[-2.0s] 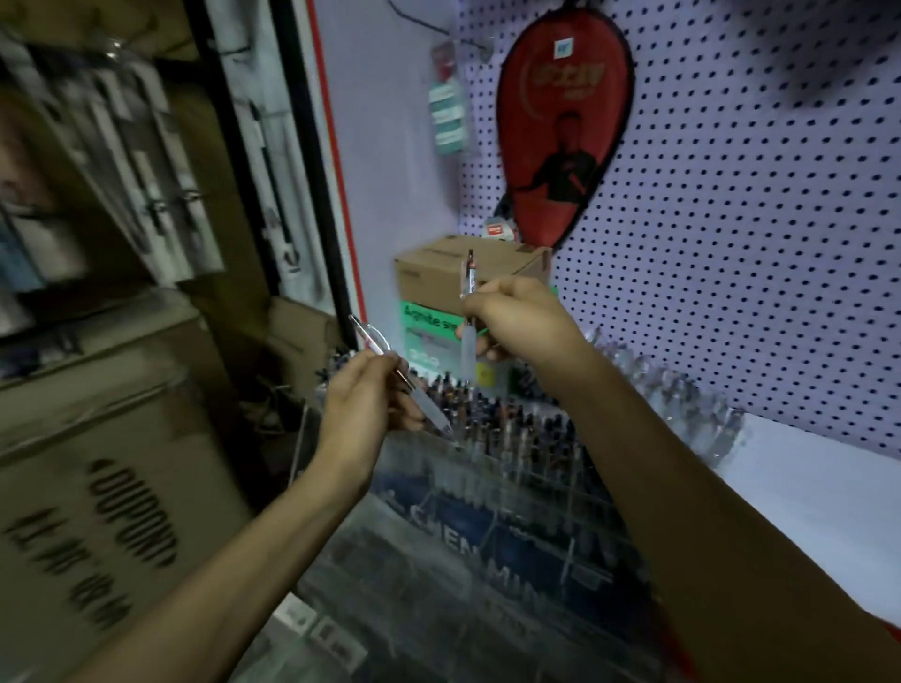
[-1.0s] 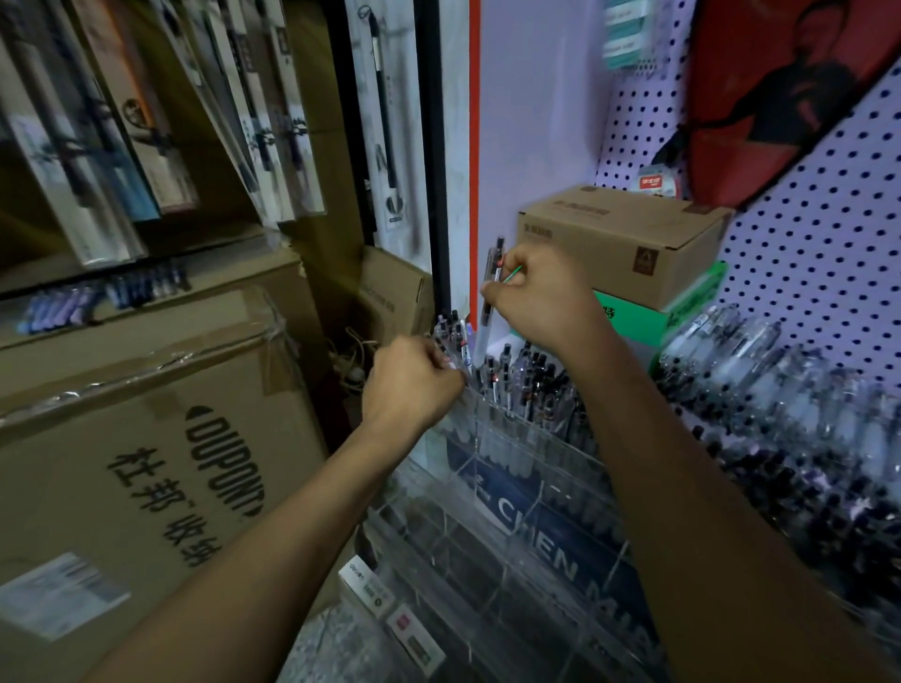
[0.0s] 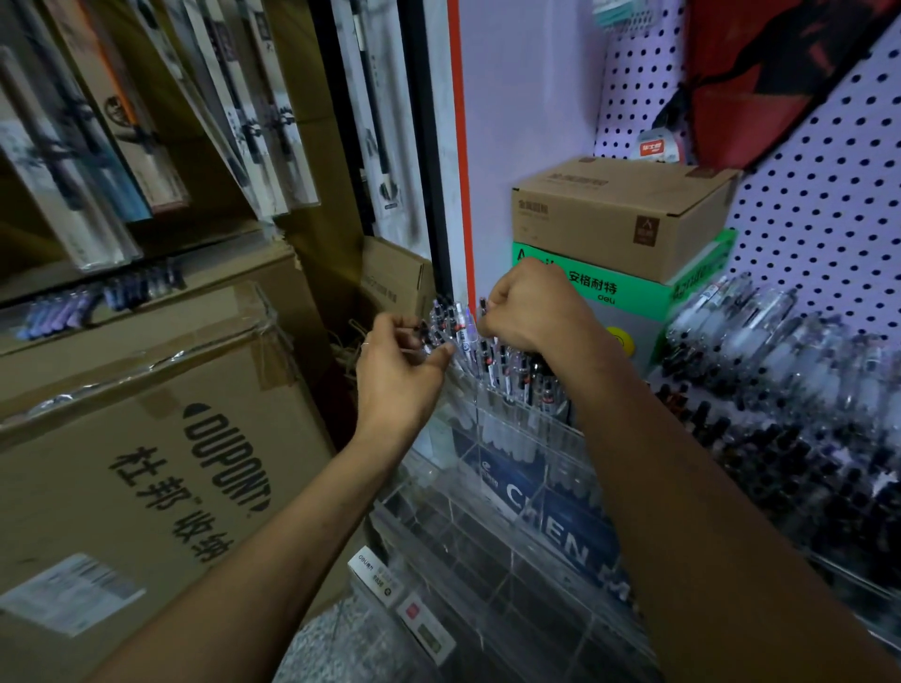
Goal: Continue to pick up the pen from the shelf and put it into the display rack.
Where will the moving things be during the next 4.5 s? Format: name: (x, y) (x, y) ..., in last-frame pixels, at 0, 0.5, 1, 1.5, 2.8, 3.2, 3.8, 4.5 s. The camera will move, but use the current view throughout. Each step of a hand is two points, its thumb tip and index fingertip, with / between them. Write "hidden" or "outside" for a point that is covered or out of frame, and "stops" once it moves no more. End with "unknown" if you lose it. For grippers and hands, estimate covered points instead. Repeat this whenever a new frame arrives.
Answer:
grey patterned pen: hidden hidden hidden hidden outside outside (694, 344) (405, 332)
white pen: hidden hidden hidden outside outside outside (817, 333) (504, 258)
left hand: (452, 339)/(423, 323) (439, 343)/(433, 325) (691, 345)/(701, 339) outside outside outside (703, 350)/(715, 355) (411, 334)/(407, 340)
right hand: (486, 323)/(498, 327) (496, 313)/(490, 300) (818, 322)/(802, 325) outside outside outside (824, 305)/(834, 367) (499, 256)/(504, 250)

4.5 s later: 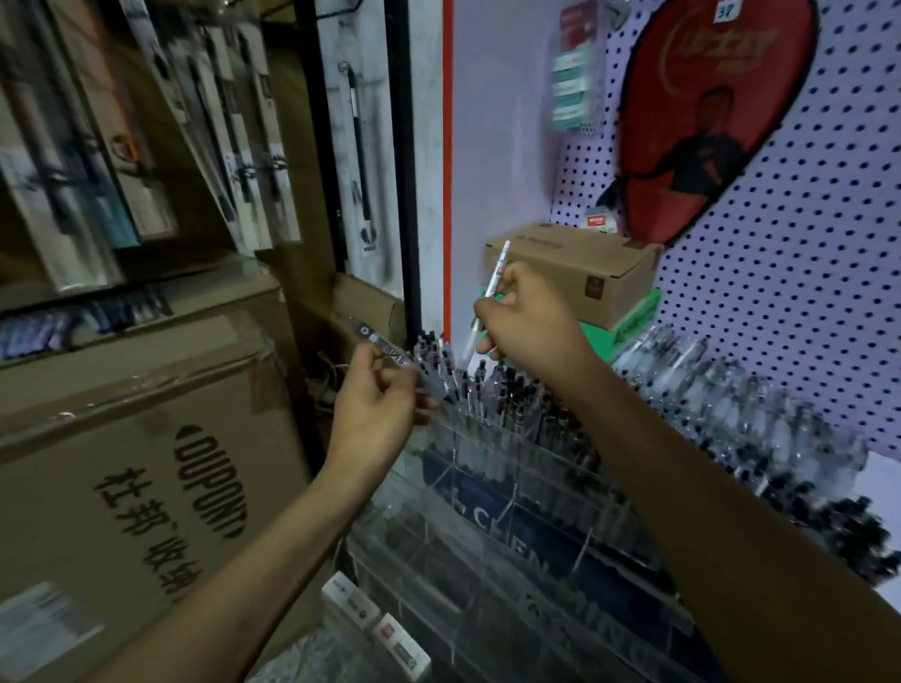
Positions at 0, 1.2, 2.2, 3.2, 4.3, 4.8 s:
grey patterned pen: (401, 360) (442, 366) hidden hidden hidden hidden
white pen: (486, 303) (472, 361) hidden hidden hidden hidden
clear pen with dark top: hidden hidden hidden hidden (865, 488) outside
left hand: (406, 362)/(403, 367) (455, 376)/(448, 369) (540, 342)/(550, 341) (848, 457)/(829, 443) (857, 437)/(840, 426) (858, 439)/(863, 431)
right hand: (483, 301)/(487, 296) (477, 348)/(493, 360) (616, 335)/(603, 336) outside/(877, 471) outside/(865, 470) outside

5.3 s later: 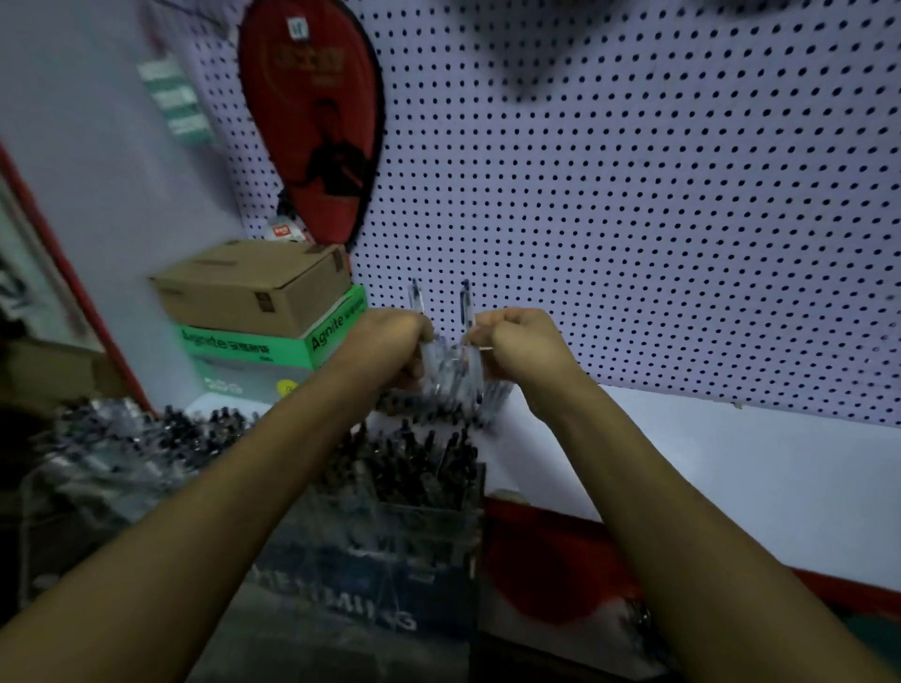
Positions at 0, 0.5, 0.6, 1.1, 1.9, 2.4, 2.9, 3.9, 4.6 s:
clear pen with grey grip: (421, 332) (146, 412) (88, 436) outside (64, 453) hidden hidden hidden hidden
clear pen with dark top: (470, 338) (224, 365) (188, 382) (83, 364) (118, 423) (132, 430) hidden hidden hidden
left hand: (424, 337)/(428, 346) (144, 388)/(142, 417) (83, 412)/(88, 438) outside (77, 441)/(61, 464) (93, 443)/(65, 473) (43, 467)/(45, 402) (47, 458)/(82, 406) (119, 455)/(101, 378)
right hand: (479, 338)/(480, 351) (220, 368)/(230, 340) (183, 376)/(187, 355) (72, 348)/(87, 344) (113, 413)/(140, 412) (120, 433)/(145, 414) (64, 435)/(82, 422) (72, 469)/(100, 427) (134, 406)/(129, 400)

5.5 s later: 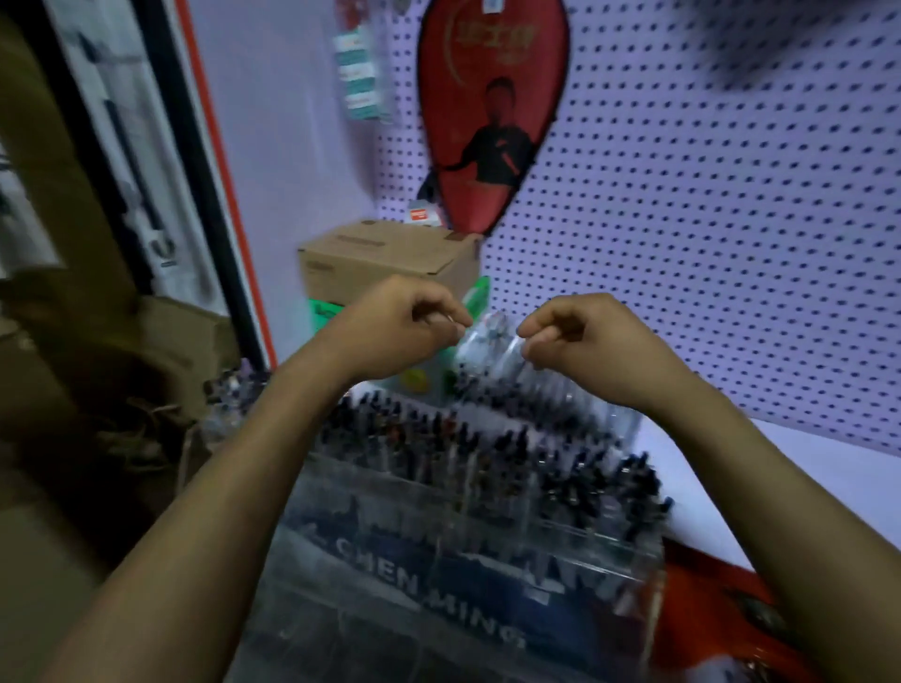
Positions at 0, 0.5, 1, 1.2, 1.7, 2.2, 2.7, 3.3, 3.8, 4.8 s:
white pen: hidden hidden hidden hidden (693, 402) (678, 372) (528, 335) (212, 385) (253, 394) (272, 411)
clear pen with purple top: hidden hidden (678, 441) (702, 442) (738, 428) (735, 428) (570, 335) (331, 332) (285, 385) hidden
left hand: (454, 330)/(466, 330) (635, 390)/(636, 403) (660, 400)/(658, 401) (682, 410)/(675, 407) (693, 414)/(680, 417) (683, 366)/(679, 377) (531, 322)/(546, 329) (211, 380)/(210, 389) (269, 412)/(254, 431) (281, 414)/(257, 379)
right hand: (522, 340)/(517, 338) (700, 426)/(676, 414) (692, 428)/(677, 422) (720, 420)/(711, 431) (746, 424)/(742, 437) (739, 415)/(737, 425) (578, 326)/(573, 335) (328, 323)/(338, 317) (297, 388)/(307, 391) (294, 380)/(291, 386)

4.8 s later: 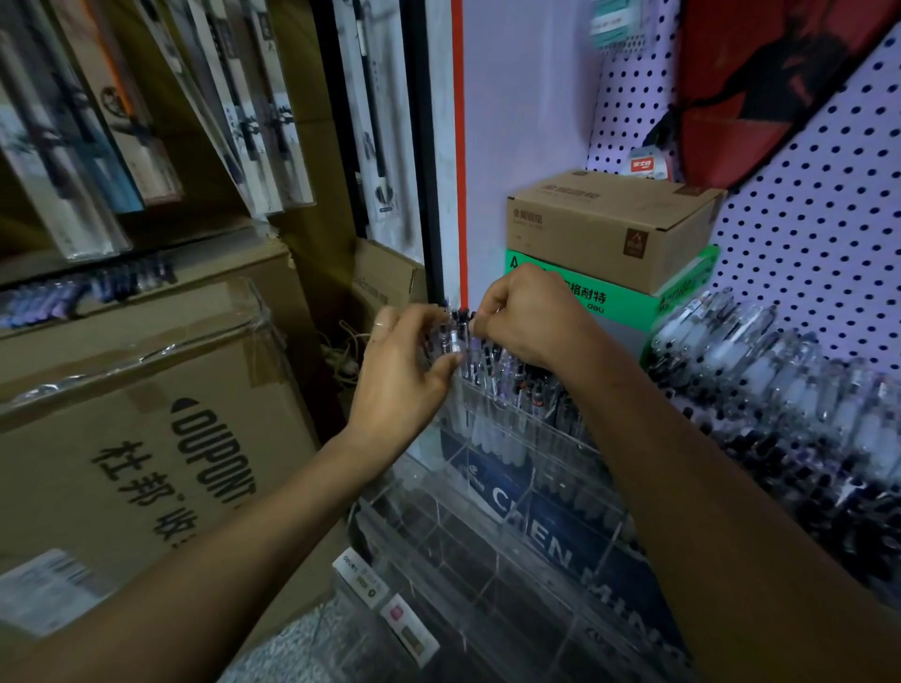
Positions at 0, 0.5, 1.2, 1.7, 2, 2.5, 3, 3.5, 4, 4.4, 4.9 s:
blue pen: hidden hidden hidden hidden hidden outside outside outside (692, 494) hidden hidden
grey-grip pen with black tip: hidden hidden hidden hidden outside outside outside outside (784, 326) (653, 352) (695, 527)
left hand: (462, 352)/(445, 315) (442, 355)/(420, 298) (513, 352)/(527, 345) (839, 394)/(837, 397) outside outside outside outside (698, 362)/(709, 376) (565, 392)/(583, 399) (554, 504)/(582, 529)
right hand: (477, 322)/(474, 328) (495, 325)/(475, 311) (579, 303)/(563, 305) outside outside outside outside outside (760, 316)/(802, 326) (640, 348)/(654, 325) (661, 529)/(690, 496)

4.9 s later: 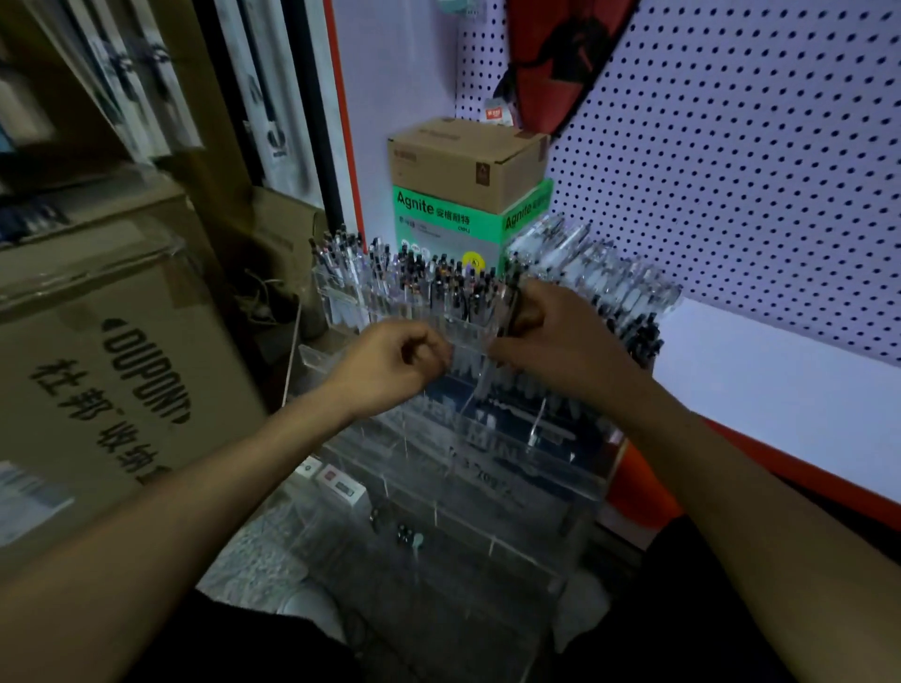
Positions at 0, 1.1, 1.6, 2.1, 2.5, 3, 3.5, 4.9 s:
blue pen: hidden hidden (417, 387) (375, 337) (290, 251) (315, 213) (328, 243) (334, 270)
grey-grip pen with black tip: (501, 338) (600, 422) (530, 407) (405, 334) (365, 218) (363, 239) (358, 239) hidden
left hand: (430, 354)/(447, 364) (493, 497)/(510, 504) (424, 384)/(412, 373) (338, 377)/(354, 351) (295, 274)/(293, 241) (313, 239)/(313, 240) (334, 270)/(327, 270) (331, 271)/(333, 252)
right hand: (484, 343)/(501, 325) (585, 421)/(607, 398) (516, 393)/(541, 388) (398, 326)/(394, 330) (356, 202)/(370, 201) (359, 240)/(378, 240) (350, 235)/(368, 232) (328, 265)/(364, 233)

